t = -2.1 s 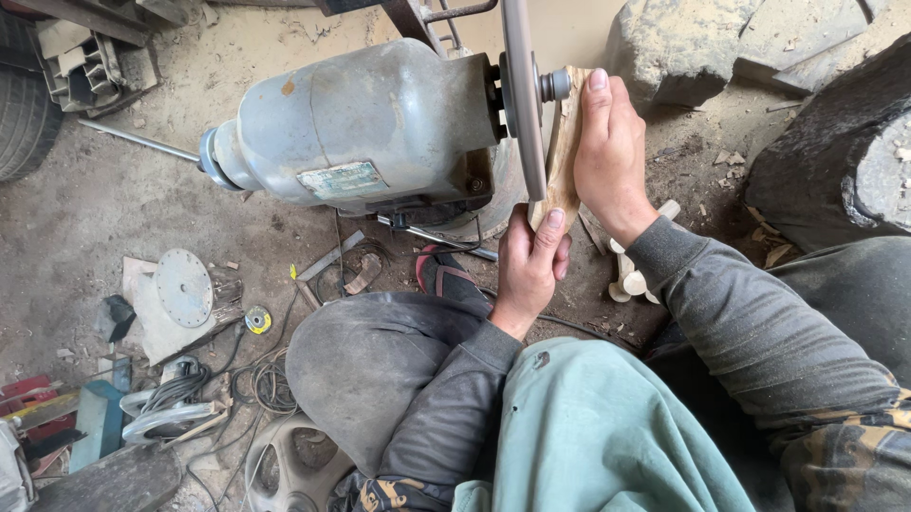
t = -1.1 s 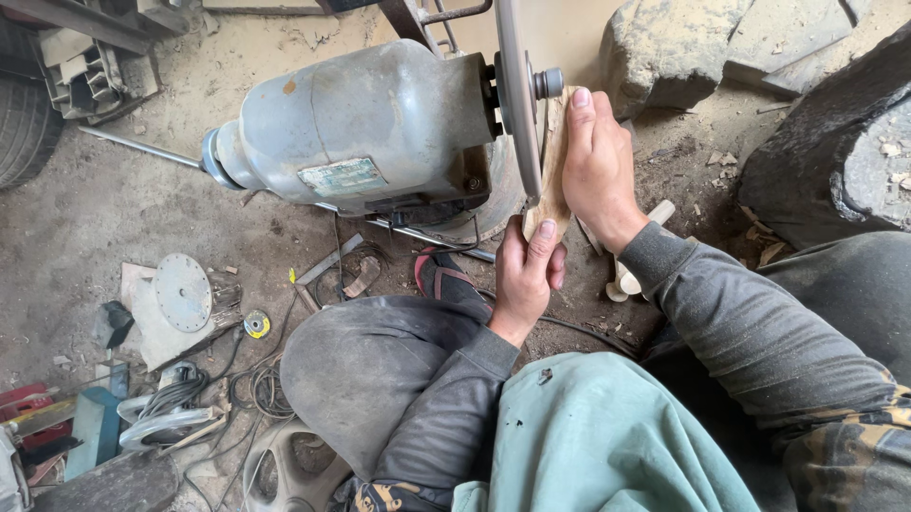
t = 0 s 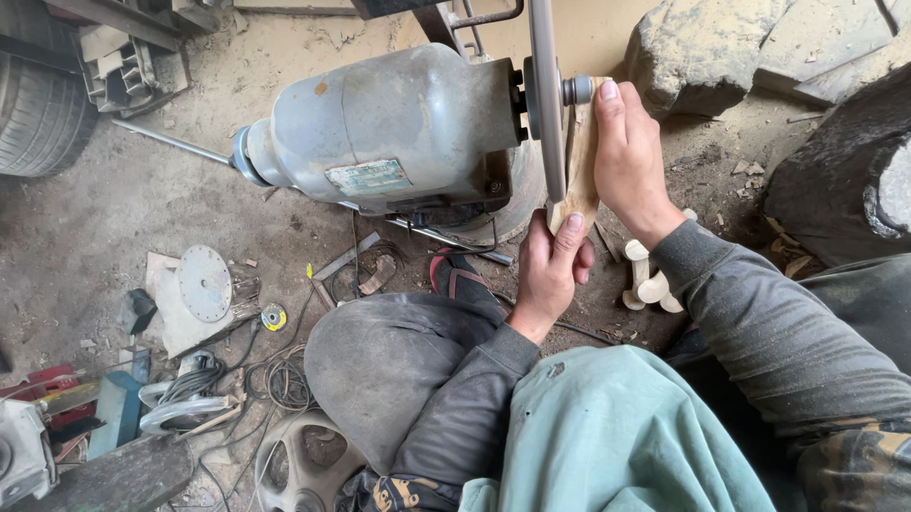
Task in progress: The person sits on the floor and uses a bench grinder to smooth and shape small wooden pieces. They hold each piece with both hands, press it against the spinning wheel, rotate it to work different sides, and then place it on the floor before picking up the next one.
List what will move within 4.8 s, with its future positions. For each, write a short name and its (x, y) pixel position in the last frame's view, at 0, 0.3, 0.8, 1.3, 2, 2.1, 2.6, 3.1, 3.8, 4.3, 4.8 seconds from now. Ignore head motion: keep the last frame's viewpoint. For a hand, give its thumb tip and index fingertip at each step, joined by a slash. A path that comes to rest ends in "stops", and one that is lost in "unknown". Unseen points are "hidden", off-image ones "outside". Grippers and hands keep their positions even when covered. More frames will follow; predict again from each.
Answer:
pale carved wooden piece: (582, 158) (573, 167) (572, 174) (572, 186) (589, 253) (616, 243) (615, 186) (600, 155) (586, 160) (577, 181) (579, 217)
left hand: (575, 216)/(579, 224) (571, 219)/(577, 229) (571, 231)/(576, 238) (572, 244)/(576, 252) (594, 310)/(577, 296) (604, 307)/(574, 288) (601, 250)/(598, 251) (592, 215)/(599, 215) (579, 218)/(587, 228) (572, 239)/(584, 236) (574, 274)/(587, 269)
right hand: (614, 87)/(597, 114) (602, 88)/(594, 119) (600, 102)/(596, 133) (598, 117)/(597, 145) (634, 203)/(605, 212) (673, 198)/(630, 190) (650, 131)/(631, 145) (630, 83)/(615, 83) (614, 88)/(605, 85) (605, 112)/(596, 109) (601, 156)/(596, 147)

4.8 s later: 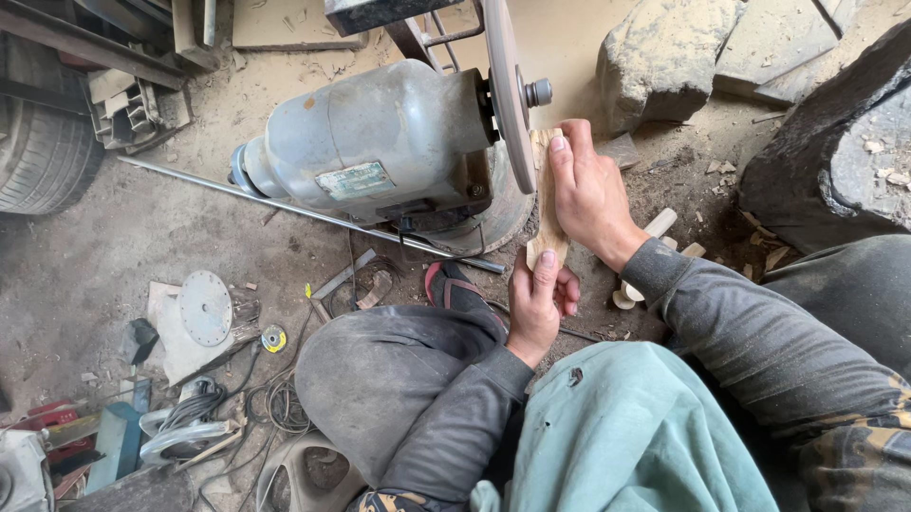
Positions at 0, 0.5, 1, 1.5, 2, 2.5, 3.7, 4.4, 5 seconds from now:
pale carved wooden piece: (547, 198) (589, 241) (566, 184) (547, 134) (545, 108) (547, 149) (547, 143) (545, 116) (540, 117)
left hand: (546, 251)/(560, 249) (569, 290)/(613, 308) (585, 234)/(610, 261) (564, 185)/(590, 228) (569, 154)/(588, 190) (568, 203)/(593, 242) (573, 199)/(597, 239) (565, 162)/(593, 180) (559, 165)/(589, 179)
right hand: (559, 138)/(557, 132) (614, 179)/(591, 164) (568, 123)/(568, 119) (556, 64)/(552, 80) (551, 31)/(547, 44) (557, 80)/(552, 91) (557, 75)/(554, 88) (551, 40)/(550, 52) (549, 49)/(547, 61)

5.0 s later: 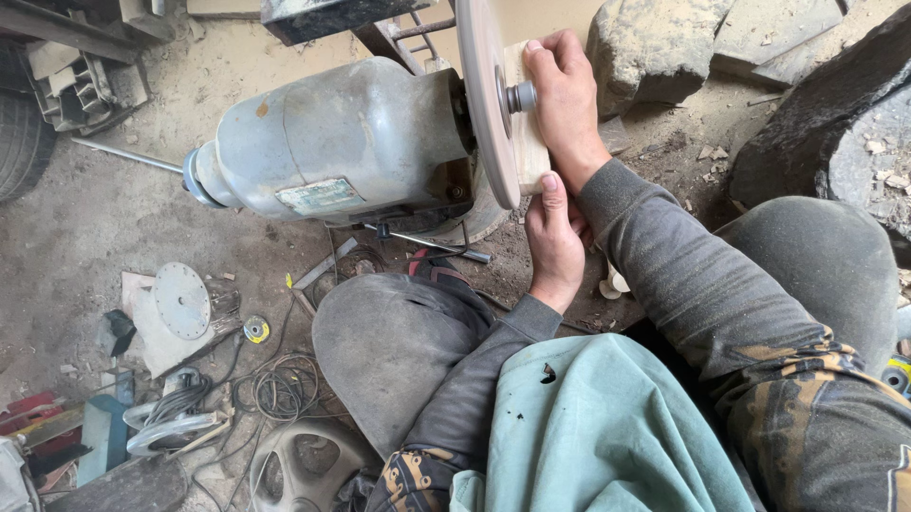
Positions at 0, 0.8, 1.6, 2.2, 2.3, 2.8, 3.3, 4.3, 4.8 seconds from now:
pale carved wooden piece: (527, 124) (537, 201) (535, 145) (531, 124) (529, 123) (530, 127) (536, 183) (622, 228) (543, 204)
left hand: (546, 179)/(577, 190) (562, 263)/(584, 299) (556, 208)/(583, 239) (548, 177)/(577, 205) (548, 175)/(576, 196) (545, 183)/(575, 204) (558, 247)/(576, 284) (641, 330)/(595, 277) (564, 259)/(595, 300)
right hand: (536, 50)/(535, 60) (539, 131)/(537, 141) (546, 71)/(545, 86) (541, 40)/(539, 53) (540, 37)/(538, 48) (537, 44)/(539, 57) (543, 111)/(541, 120) (641, 168)/(622, 156) (549, 142)/(544, 137)

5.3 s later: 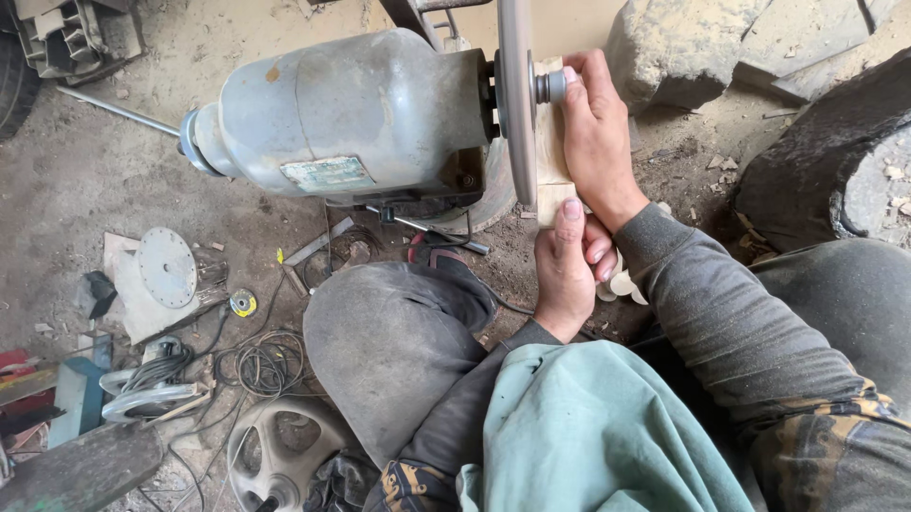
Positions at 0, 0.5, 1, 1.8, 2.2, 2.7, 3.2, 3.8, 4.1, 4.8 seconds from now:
pale carved wooden piece: (551, 142) (552, 114) (547, 129) (550, 181) (551, 136) (549, 110) (549, 163) (633, 248) (583, 234) (554, 188)
left hand: (563, 204)/(588, 257) (566, 176)/(588, 225) (560, 191)/(583, 239) (565, 241)/(586, 288) (566, 201)/(583, 246) (564, 164)/(581, 208) (564, 223)/(582, 270) (661, 333)/(628, 298) (606, 302)/(619, 323) (569, 249)/(593, 298)
right hand: (571, 74)/(561, 72) (571, 40)/(563, 41) (566, 56)/(557, 54) (563, 112)/(554, 114) (571, 70)/(558, 67) (571, 28)/(559, 31) (566, 91)/(558, 92) (693, 186)/(653, 148) (591, 170)/(584, 149) (566, 120)/(552, 108)

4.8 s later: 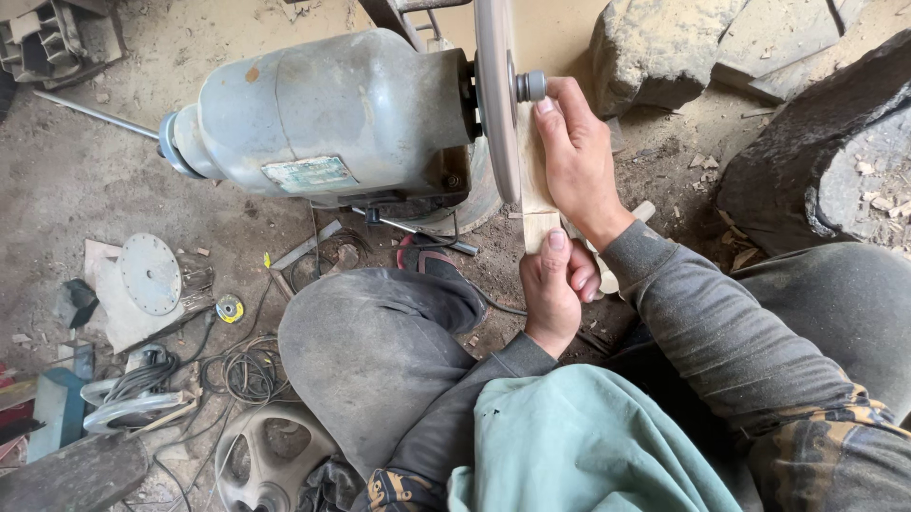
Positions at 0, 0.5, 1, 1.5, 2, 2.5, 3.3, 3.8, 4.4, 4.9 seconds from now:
pale carved wooden piece: (534, 174) (535, 128) (535, 111) (532, 123) (548, 220) (646, 261) (542, 180) (539, 120) (537, 118) (544, 210)
left hand: (549, 233)/(574, 282) (550, 196)/(573, 250) (552, 172)/(572, 221) (546, 187)/(570, 234) (581, 284)/(587, 303) (646, 337)/(616, 300) (557, 244)/(588, 292) (554, 185)/(581, 239) (553, 182)/(580, 236) (564, 280)/(583, 322)
right hand: (544, 105)/(530, 95) (552, 56)/(541, 50) (550, 29)/(540, 27) (548, 46)/(538, 43) (560, 160)/(546, 141) (716, 217)/(697, 171) (553, 116)/(553, 121) (555, 50)/(549, 53) (552, 46)/(545, 42) (554, 148)/(550, 141)

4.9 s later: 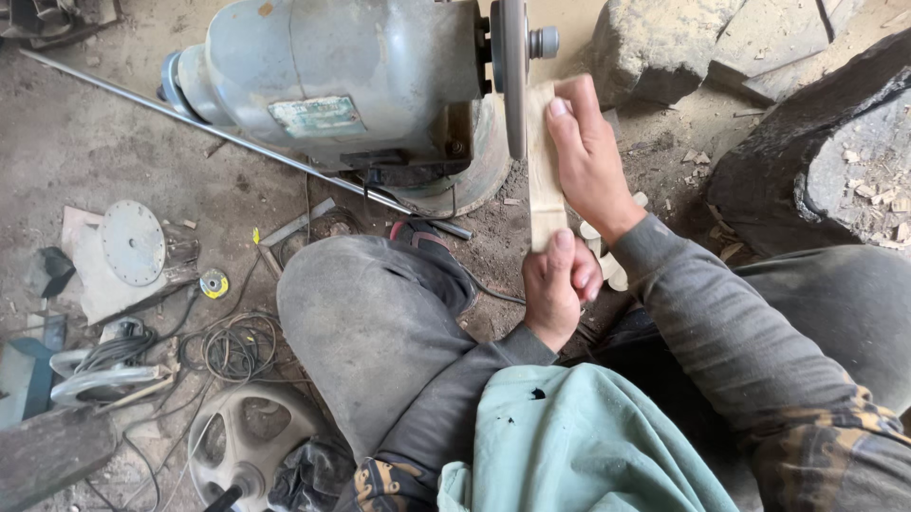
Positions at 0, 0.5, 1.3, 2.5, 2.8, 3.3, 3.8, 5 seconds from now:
pale carved wooden piece: (544, 168) (608, 210) (579, 175) (551, 82) (551, 83) (551, 154) (632, 202) (599, 122)
left hand: (561, 235)/(577, 281) (603, 298)/(574, 247) (593, 243)/(604, 259) (567, 133)/(578, 176) (564, 144)/(579, 198) (574, 224)/(585, 265) (613, 290)/(576, 236) (575, 194)/(562, 183)
right hand: (556, 106)/(552, 100) (675, 151)/(627, 122) (591, 107)/(580, 101) outside/(557, 6) (570, 11)/(556, 18) (566, 86)/(558, 91) (697, 150)/(661, 106) (646, 61)/(633, 30)

